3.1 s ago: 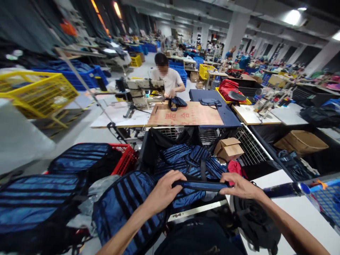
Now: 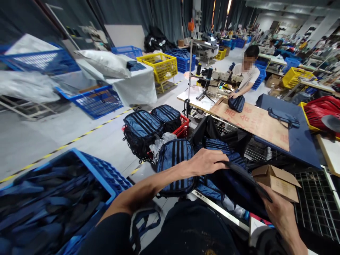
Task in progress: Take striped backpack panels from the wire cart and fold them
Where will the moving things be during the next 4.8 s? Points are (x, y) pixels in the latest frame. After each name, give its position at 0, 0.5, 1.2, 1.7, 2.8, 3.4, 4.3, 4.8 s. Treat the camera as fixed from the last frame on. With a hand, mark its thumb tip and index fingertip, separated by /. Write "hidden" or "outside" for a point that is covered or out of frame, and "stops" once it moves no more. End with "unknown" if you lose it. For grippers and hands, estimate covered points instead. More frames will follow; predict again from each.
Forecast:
blue backpack panel with black stripes: (239, 188) (246, 184) (196, 153) (177, 163) (174, 162) stops
blue backpack panel with black stripes: hidden hidden hidden hidden (220, 169) (239, 173) (249, 175) (250, 179)
left hand: (225, 163)/(228, 162) (196, 177)/(194, 169) (172, 144)/(173, 144) (174, 163)/(172, 156) (181, 170)/(182, 160) (232, 174)/(234, 163) (243, 189)/(242, 187) (244, 198)/(235, 194)
right hand: (260, 192)/(255, 185) (274, 183)/(274, 188) (213, 141)/(213, 145) (202, 165)/(203, 166) (217, 159)/(219, 159) (250, 179)/(246, 175) (262, 195)/(261, 186) (286, 183)/(274, 173)

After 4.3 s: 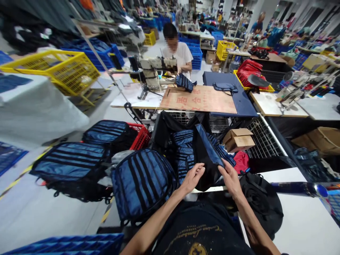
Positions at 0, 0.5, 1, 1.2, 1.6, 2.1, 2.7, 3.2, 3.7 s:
blue backpack panel with black stripes: (206, 154) (207, 157) (191, 158) (189, 152) (190, 157) (186, 155) (229, 156) (201, 163) (202, 176)
left hand: (205, 169)/(206, 166) (207, 177)/(200, 178) (171, 133)/(169, 139) (197, 153)/(195, 155) (203, 166)/(203, 166) (198, 151)/(196, 153) (159, 161)/(154, 151) (206, 162)/(203, 153) (182, 169)/(184, 168)
right hand: (218, 165)/(218, 157) (228, 147)/(221, 142) (208, 176)/(207, 167) (205, 171)/(204, 164) (205, 177)/(200, 160) (200, 168)/(200, 163) (248, 144)/(246, 148) (202, 184)/(204, 174) (220, 177)/(225, 172)

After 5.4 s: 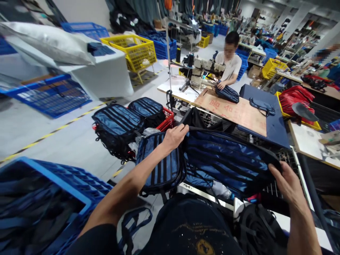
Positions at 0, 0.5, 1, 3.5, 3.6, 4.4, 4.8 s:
blue backpack panel with black stripes: (228, 161) (227, 168) (207, 159) (160, 157) stops
blue backpack panel with black stripes: hidden hidden hidden (211, 158) (213, 166) (218, 167) (216, 166)
left hand: (186, 131)/(188, 131) (206, 152)/(198, 151) (180, 131)/(173, 134) (195, 146)/(201, 153) (208, 150)/(207, 152) (223, 158)/(218, 162) (226, 149)/(220, 155)

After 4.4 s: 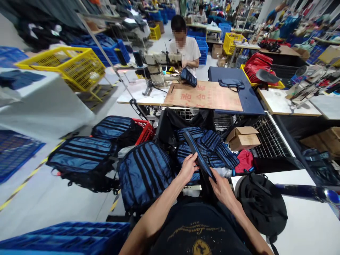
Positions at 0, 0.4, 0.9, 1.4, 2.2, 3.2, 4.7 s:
blue backpack panel with black stripes: (200, 161) (196, 162) (235, 162) (202, 154) (209, 173) (205, 172) (196, 167)
left hand: (199, 152)/(198, 157) (197, 144)/(196, 151) (147, 148)/(142, 144) (212, 153)/(207, 150) (198, 167)/(189, 167) (201, 161)/(208, 156) (110, 206)/(129, 190)
right hand: (210, 177)/(206, 168) (205, 171)/(204, 166) (257, 139)/(252, 142) (203, 171)/(204, 161) (232, 173)/(236, 169) (216, 162)/(211, 152) (223, 151)/(223, 145)

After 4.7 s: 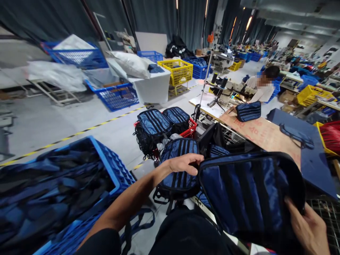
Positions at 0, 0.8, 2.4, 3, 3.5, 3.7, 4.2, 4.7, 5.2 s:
blue backpack panel with black stripes: (250, 195) (190, 159) (178, 162) stops
blue backpack panel with black stripes: hidden hidden (214, 171) (231, 179) (232, 176) (233, 177) (239, 183) (239, 182) (276, 209)
left hand: (200, 174)/(199, 170) (171, 148)/(171, 146) (181, 168)/(183, 160) (214, 155)/(213, 158) (250, 187)/(246, 184) (244, 180)/(242, 184) (243, 178)/(239, 181) (248, 175)/(241, 179) unknown
right hand: (282, 201)/(280, 194) (207, 151)/(207, 152) (222, 183)/(221, 184) (254, 204)/(257, 209) (235, 197)/(237, 185) (243, 205)/(240, 196) (247, 209)/(247, 202) (242, 215)/(245, 202) (305, 212)/(297, 215)

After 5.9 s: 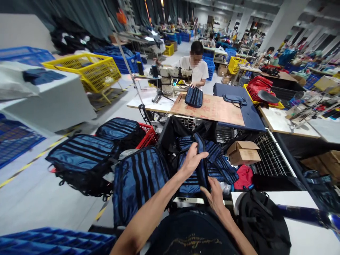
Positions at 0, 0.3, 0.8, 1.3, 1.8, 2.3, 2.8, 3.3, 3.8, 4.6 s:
blue backpack panel with black stripes: (201, 163) (221, 171) (204, 164) (207, 161) (226, 168) (210, 164) (214, 180) (174, 159) (136, 184) (145, 177)
left hand: (210, 154)/(205, 149) (223, 183)/(218, 177) (182, 149)/(185, 149) (193, 163)/(200, 161) (190, 188)/(184, 187) (167, 142)/(173, 140) (194, 180)/(187, 177) (110, 142)/(116, 136) (104, 163)/(101, 156) (148, 179)/(145, 173)
right hand: (205, 186)/(205, 175) (224, 172)/(221, 161) (223, 169)/(226, 169) (221, 158)/(221, 152) (256, 144)/(253, 139) (248, 157)/(247, 154) (233, 160)/(232, 150) (204, 141)/(204, 130) (152, 147)/(155, 142) (198, 181)/(200, 181)

